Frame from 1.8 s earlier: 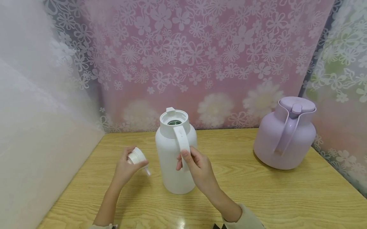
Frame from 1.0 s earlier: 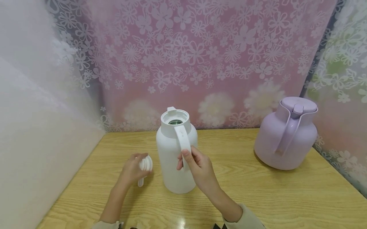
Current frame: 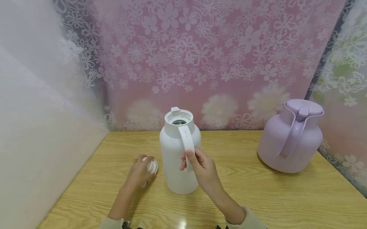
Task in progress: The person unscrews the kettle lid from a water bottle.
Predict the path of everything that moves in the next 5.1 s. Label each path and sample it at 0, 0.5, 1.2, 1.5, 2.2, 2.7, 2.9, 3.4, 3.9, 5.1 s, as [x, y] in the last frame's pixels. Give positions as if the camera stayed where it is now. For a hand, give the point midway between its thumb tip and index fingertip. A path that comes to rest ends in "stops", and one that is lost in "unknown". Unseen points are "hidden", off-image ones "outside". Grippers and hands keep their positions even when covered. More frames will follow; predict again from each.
left hand: [159, 166] [160, 165] [160, 165] [159, 163] [157, 159] [155, 149] [153, 144] [182, 134] [245, 150] [270, 129]

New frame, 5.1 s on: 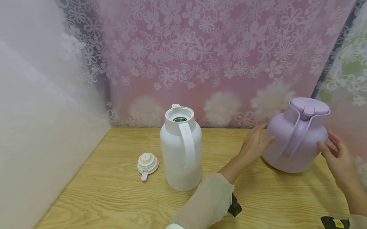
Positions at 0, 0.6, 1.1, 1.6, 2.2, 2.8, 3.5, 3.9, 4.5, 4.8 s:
purple kettle: [294, 140] [294, 139] [294, 139] [295, 140] [293, 144] [286, 149] [274, 154] [271, 154] [266, 155] [267, 154]
purple kettle lid: [310, 106] [309, 106] [309, 106] [310, 106] [306, 110] [300, 113] [285, 118] [280, 119] [277, 119] [277, 120]
left hand: [273, 129] [279, 129] [278, 131] [279, 132] [276, 137] [269, 143] [260, 151] [257, 153] stops
right hand: [326, 137] [323, 138] [323, 138] [323, 139] [321, 144] [314, 148] [301, 151] [298, 150] [295, 150] [294, 150]

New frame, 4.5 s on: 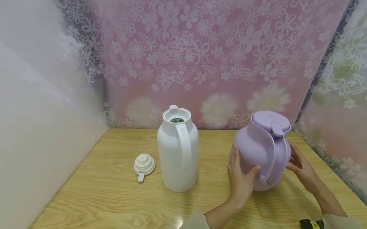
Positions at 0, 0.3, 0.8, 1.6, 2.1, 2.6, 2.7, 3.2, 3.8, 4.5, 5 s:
left hand: [251, 155] [251, 155] [250, 154] [244, 149] [239, 144] [253, 123] [260, 121] [283, 122] [284, 128] stops
right hand: [289, 151] [288, 151] [291, 150] [282, 157] [278, 162] stops

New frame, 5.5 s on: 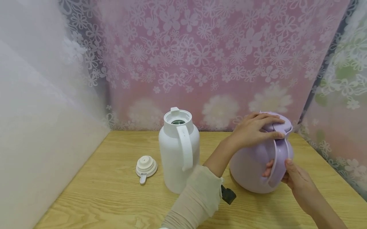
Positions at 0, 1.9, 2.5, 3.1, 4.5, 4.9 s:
left hand: [286, 128] [298, 126] [282, 125] [286, 124] [277, 123] [283, 126]

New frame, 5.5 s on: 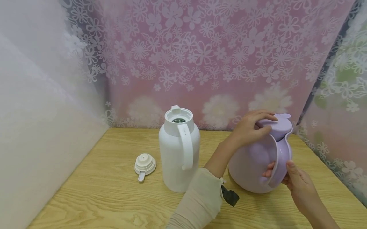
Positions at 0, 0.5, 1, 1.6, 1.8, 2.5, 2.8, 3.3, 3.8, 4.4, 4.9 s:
left hand: [278, 124] [277, 125] [283, 127] [276, 123] [272, 123] [279, 126] [283, 127] [285, 127] [275, 124] [282, 126] [287, 126]

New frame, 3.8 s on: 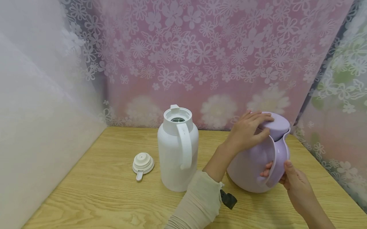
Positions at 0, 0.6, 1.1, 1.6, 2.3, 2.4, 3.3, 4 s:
left hand: [274, 125] [281, 126] [285, 126] [272, 123] [278, 127] [278, 126] [269, 122] [282, 126]

